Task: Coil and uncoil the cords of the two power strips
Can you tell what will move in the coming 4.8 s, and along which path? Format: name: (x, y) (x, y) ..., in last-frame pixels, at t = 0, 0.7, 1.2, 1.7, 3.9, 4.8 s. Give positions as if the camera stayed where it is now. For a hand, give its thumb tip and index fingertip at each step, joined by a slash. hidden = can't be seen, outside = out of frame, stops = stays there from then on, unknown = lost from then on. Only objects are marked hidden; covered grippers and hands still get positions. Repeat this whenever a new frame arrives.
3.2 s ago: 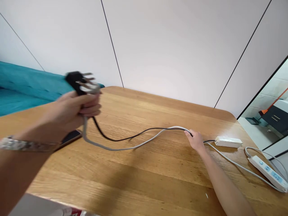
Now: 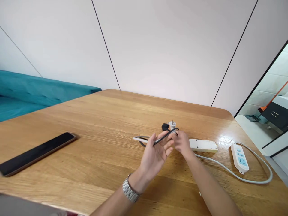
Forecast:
white power strip: (203, 146) (111, 110) stops
white power strip with blue sockets: (240, 158) (240, 158) (240, 158) (232, 153) (130, 104) (130, 104)
black power cord with plug: (160, 137) (173, 130) (167, 131) (163, 129) (102, 125) (102, 125)
gray power cord with plug: (160, 137) (179, 130) (174, 132) (171, 132) (107, 122) (107, 122)
left hand: (157, 135)/(166, 133) (169, 135)/(170, 134) (159, 129)/(161, 130) (156, 129)/(149, 135) (165, 119)/(164, 116) (136, 125)/(134, 118)
right hand: (171, 133)/(169, 138) (169, 135)/(167, 137) (187, 142)/(190, 135) (227, 152)/(232, 150) (195, 146)/(192, 152) (196, 144)/(194, 152)

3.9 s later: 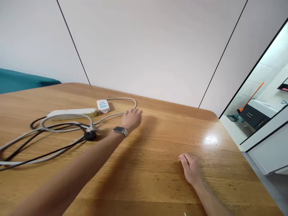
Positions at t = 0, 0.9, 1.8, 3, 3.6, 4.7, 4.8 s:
left hand: (147, 123)/(147, 120) (107, 132)/(105, 122) (147, 153)/(149, 143) (148, 152)/(149, 143) unknown
right hand: (181, 156)/(178, 162) (182, 153)/(180, 162) (190, 146)/(196, 155) (189, 146)/(194, 155) stops

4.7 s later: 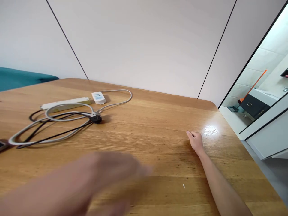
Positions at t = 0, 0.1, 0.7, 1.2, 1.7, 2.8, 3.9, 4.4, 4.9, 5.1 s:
white power strip: (66, 104) (66, 104) (66, 104) (97, 113) (119, 118) stops
white power strip with blue sockets: (99, 97) (99, 97) (99, 97) (99, 97) (96, 98) (91, 98) stops
black power cord with plug: (52, 126) (52, 126) (52, 126) (135, 131) (153, 139) (155, 147) (152, 151) (181, 153) (195, 160) (194, 153)
gray power cord with plug: (61, 121) (61, 121) (61, 121) (137, 126) (153, 132) (150, 144) (151, 145) (176, 139) (185, 144) (185, 140)
right hand: (188, 132)/(192, 140) (188, 132)/(192, 140) (187, 132)/(191, 141) (180, 138)/(181, 136) (177, 144)/(178, 130) (173, 145)/(178, 133) (177, 130)/(173, 120) (217, 164)/(224, 163) (240, 158)/(246, 158) (234, 151)/(239, 149)

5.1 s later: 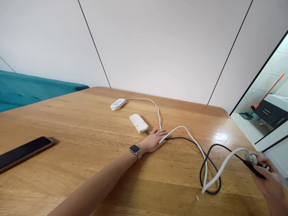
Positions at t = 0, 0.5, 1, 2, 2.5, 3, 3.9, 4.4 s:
white power strip: (139, 123) (121, 112) (122, 114) stops
black power cord with plug: (208, 162) (185, 137) (188, 140) (186, 140) (184, 139) (183, 141) (181, 139) (189, 147)
gray power cord with plug: (198, 147) (176, 129) (178, 130) (178, 130) (177, 130) (178, 137) (174, 131) (155, 139)
left hand: (165, 140)/(172, 136) (145, 123)/(146, 120) (185, 166)/(187, 149) (180, 155)/(183, 148) (181, 153)/(176, 151) (181, 148)/(179, 144) (174, 145)/(176, 145) (186, 162)/(192, 155)
right hand: (253, 164)/(258, 161) (232, 159)/(236, 158) (225, 162)/(231, 160) (227, 158)/(227, 156) (256, 149)/(264, 152) (242, 145)/(258, 145) (195, 156)/(184, 157) (180, 156)/(174, 153)

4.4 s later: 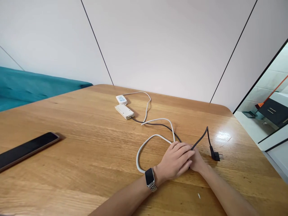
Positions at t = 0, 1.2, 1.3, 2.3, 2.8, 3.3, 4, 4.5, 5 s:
white power strip: (124, 112) (143, 117) (143, 117) (171, 117) (173, 119) stops
black power cord with plug: (191, 145) (205, 132) (204, 132) (213, 126) (216, 127) (214, 126) (197, 163) (194, 165) (188, 130)
gray power cord with plug: (158, 137) (163, 139) (163, 139) (163, 139) (160, 134) (131, 128) (127, 126) stops
left hand: (188, 160)/(194, 153) (156, 129)/(156, 124) (148, 124)/(149, 115) (169, 119)/(170, 114) (181, 166)/(187, 158) (157, 125)/(159, 125) (190, 112)/(190, 116) (162, 96)/(160, 97) (135, 87)/(150, 85)
right hand: (182, 154)/(176, 151) (206, 134)/(210, 144) (206, 134)/(210, 145) (208, 131)/(216, 141) (223, 129)/(219, 139) (208, 131)/(204, 132) (184, 186)/(189, 188) (185, 181)/(186, 182) (205, 132)/(211, 144)

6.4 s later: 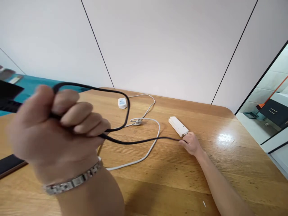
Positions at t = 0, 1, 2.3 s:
white power strip: (179, 126) (190, 147) (190, 136)
black power cord with plug: (112, 123) (174, 119) (178, 126)
right hand: (179, 139)/(186, 146) (189, 127)/(190, 120) (185, 145)/(184, 130)

